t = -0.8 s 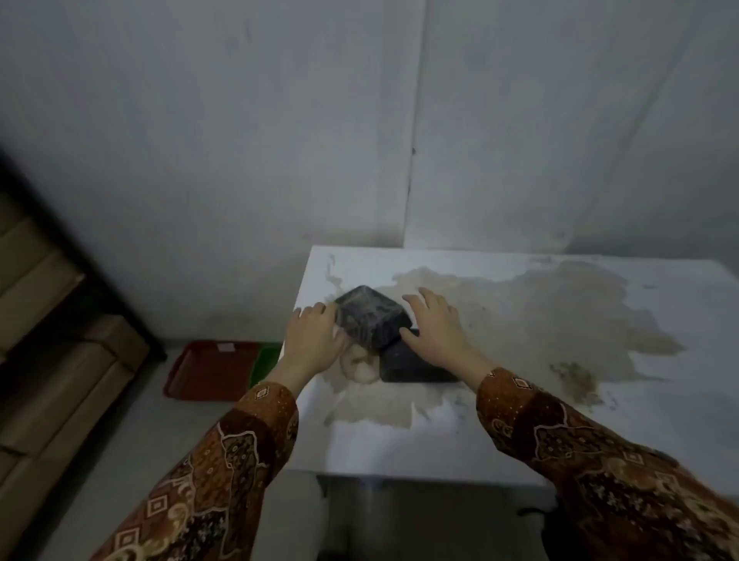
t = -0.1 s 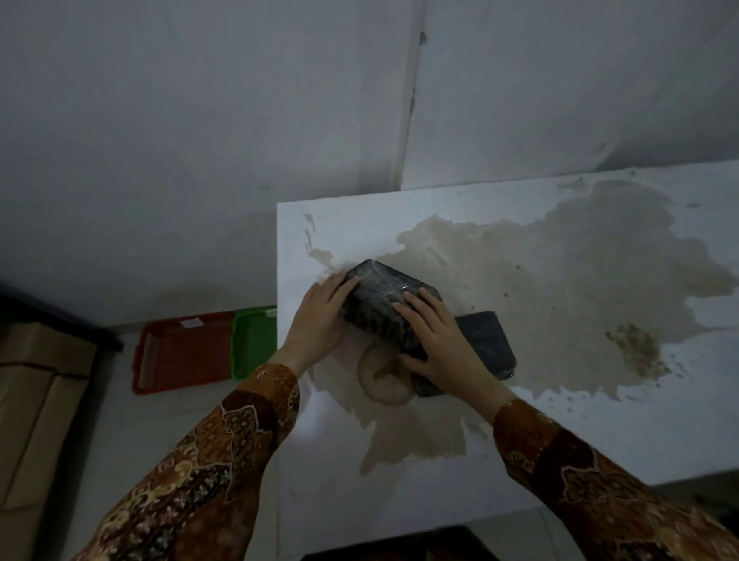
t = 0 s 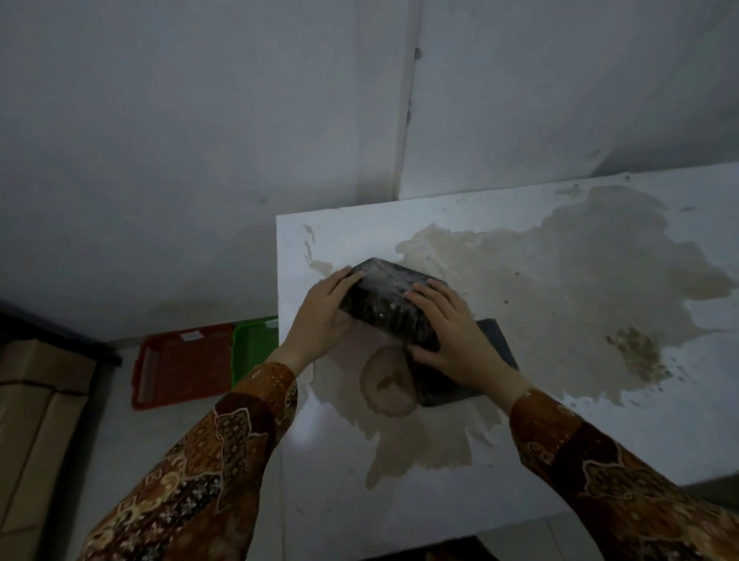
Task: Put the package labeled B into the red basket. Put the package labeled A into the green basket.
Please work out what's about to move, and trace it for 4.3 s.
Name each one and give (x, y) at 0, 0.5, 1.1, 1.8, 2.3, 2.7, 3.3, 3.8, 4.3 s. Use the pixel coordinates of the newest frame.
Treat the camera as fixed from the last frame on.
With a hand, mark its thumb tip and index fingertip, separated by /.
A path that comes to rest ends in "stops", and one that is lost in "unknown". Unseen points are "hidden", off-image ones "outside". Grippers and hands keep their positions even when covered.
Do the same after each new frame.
black wrapped package labeled B: (393, 301) (411, 274) (345, 320) (50, 426) (115, 373) (184, 368) stops
left hand: (357, 312)/(359, 272) (379, 260)/(362, 242) (300, 319)/(294, 308) outside (82, 381)/(90, 383) (168, 375)/(161, 372) (143, 384)/(149, 375) (32, 407)/(44, 392) (233, 396)/(242, 356)
right hand: (405, 344)/(407, 293) (451, 236)/(447, 235) (381, 301)/(391, 274) (85, 407)/(108, 391) (137, 368)/(152, 359) (196, 370)/(208, 358) (182, 377)/(193, 367) (105, 402)/(124, 381) (300, 418)/(317, 387)

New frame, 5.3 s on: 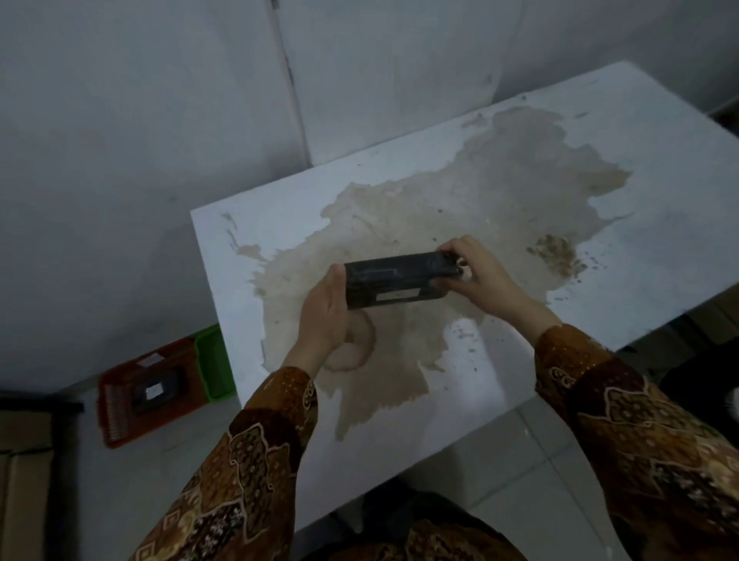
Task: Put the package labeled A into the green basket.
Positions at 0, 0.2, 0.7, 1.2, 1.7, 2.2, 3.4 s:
black wrapped package labeled A: (401, 279) (395, 270) (344, 301) (364, 278) (316, 277) (107, 348) (229, 351)
left hand: (341, 265)/(364, 274) (339, 251)/(359, 254) (319, 272)/(313, 267) (328, 267)/(328, 272) (270, 289)/(286, 286) (98, 349)/(121, 344) (224, 361)/(226, 360)
right hand: (431, 279)/(435, 260) (423, 238)/(425, 234) (378, 272)/(379, 251) (378, 235)/(387, 228) (363, 253)/(379, 229) (185, 318)/(202, 288) (255, 350)/(263, 345)

